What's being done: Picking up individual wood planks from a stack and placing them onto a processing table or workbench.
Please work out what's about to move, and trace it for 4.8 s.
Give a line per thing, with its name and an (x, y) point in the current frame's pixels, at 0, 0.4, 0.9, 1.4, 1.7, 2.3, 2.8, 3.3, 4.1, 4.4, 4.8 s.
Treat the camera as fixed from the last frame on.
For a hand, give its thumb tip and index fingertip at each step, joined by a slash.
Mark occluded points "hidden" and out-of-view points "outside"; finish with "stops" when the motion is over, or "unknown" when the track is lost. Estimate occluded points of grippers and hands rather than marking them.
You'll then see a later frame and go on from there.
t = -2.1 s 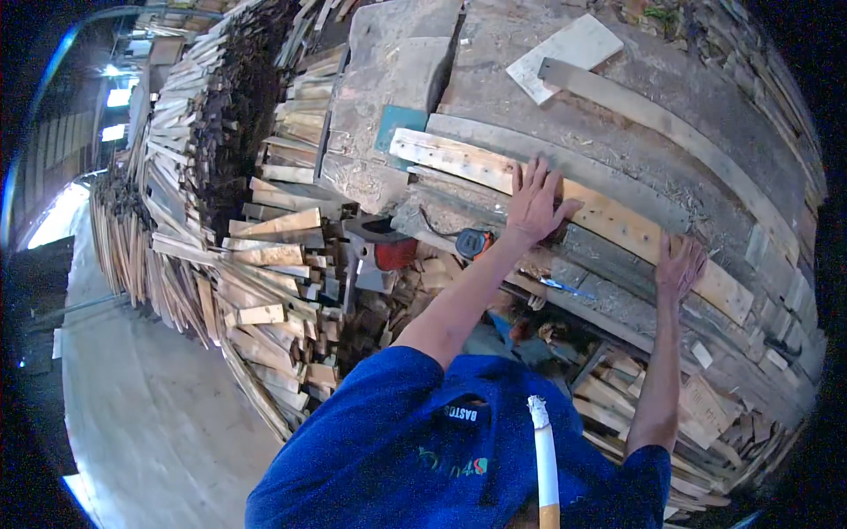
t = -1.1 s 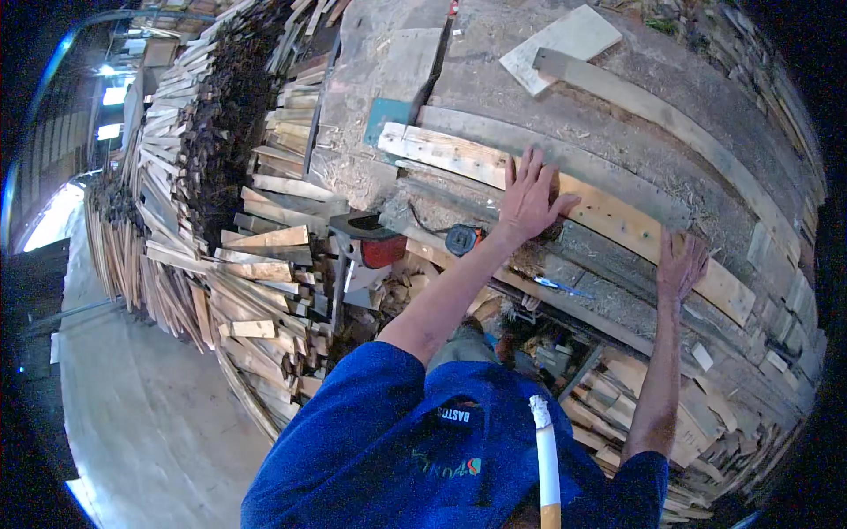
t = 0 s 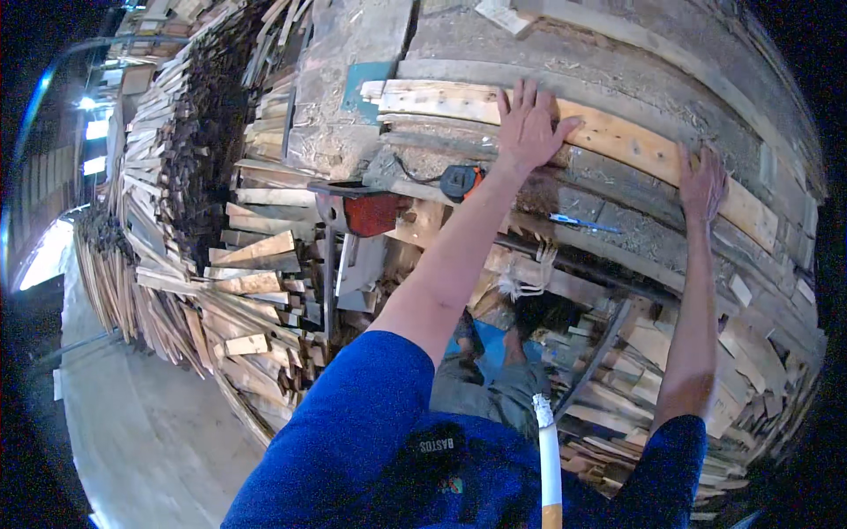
long pale plank with nail holes: (596, 130) (587, 137) (582, 154) (587, 173) (596, 153) (588, 160) (576, 196) outside hidden hidden hidden
small pale wood offcut: (372, 91) (372, 91) (377, 103) (357, 133) (495, 1) hidden hidden hidden hidden hidden hidden
left hand: (579, 124)/(543, 90) (571, 121)/(546, 97) (381, 131)/(378, 106) (371, 152)/(372, 151) (482, 47)/(470, 50) unknown
right hand: (683, 149)/(707, 147) (682, 158)/(698, 153) (683, 155)/(695, 153) (684, 178)/(698, 174) (671, 156)/(684, 155) (693, 164)/(704, 156) (716, 211)/(722, 211) outside/(621, 16) (349, 176)/(360, 161) (335, 192)/(359, 182) (348, 182)/(363, 169)

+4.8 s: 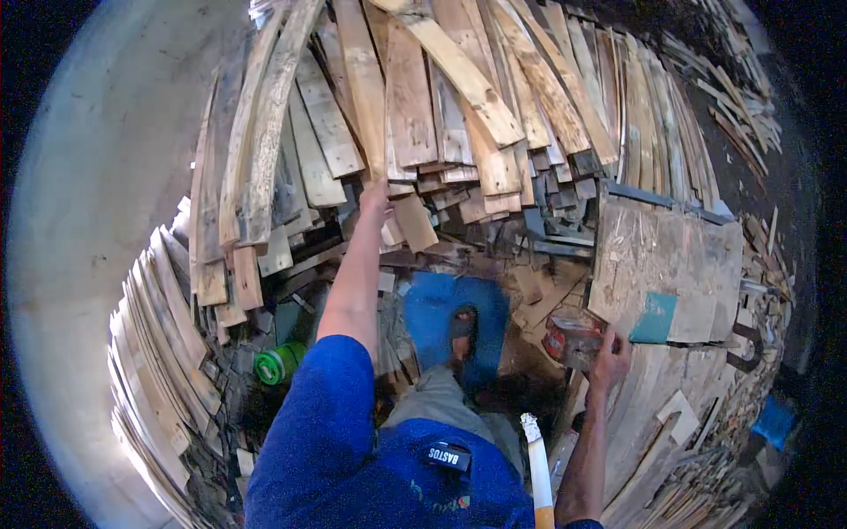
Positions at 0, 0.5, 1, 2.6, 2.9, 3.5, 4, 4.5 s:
light tan plank: (363, 79) (363, 144) (402, 197) (352, 75) stops
yellowish plank with dark knots: (457, 66) (457, 66) (457, 66) (391, 163) (377, 196) (414, 283) (488, 383) (540, 488)
pinkish-brown plank: (409, 90) (409, 90) (409, 90) (409, 90) (409, 90) (409, 90) (410, 111) (618, 419)
left hand: (386, 177)/(387, 191) (380, 265)/(390, 267) (429, 324)/(433, 325) (392, 264)/(421, 245) (418, 306)/(431, 301) (431, 347)/(443, 344) (441, 230)/(449, 227) (596, 435)/(617, 404)
right hand: (611, 331)/(615, 333) (612, 326)/(614, 330) (611, 319)/(611, 328) (606, 329)/(609, 334) (610, 322)/(617, 327) (475, 341)/(493, 341) (528, 461)/(530, 467) (529, 510)/(522, 508)

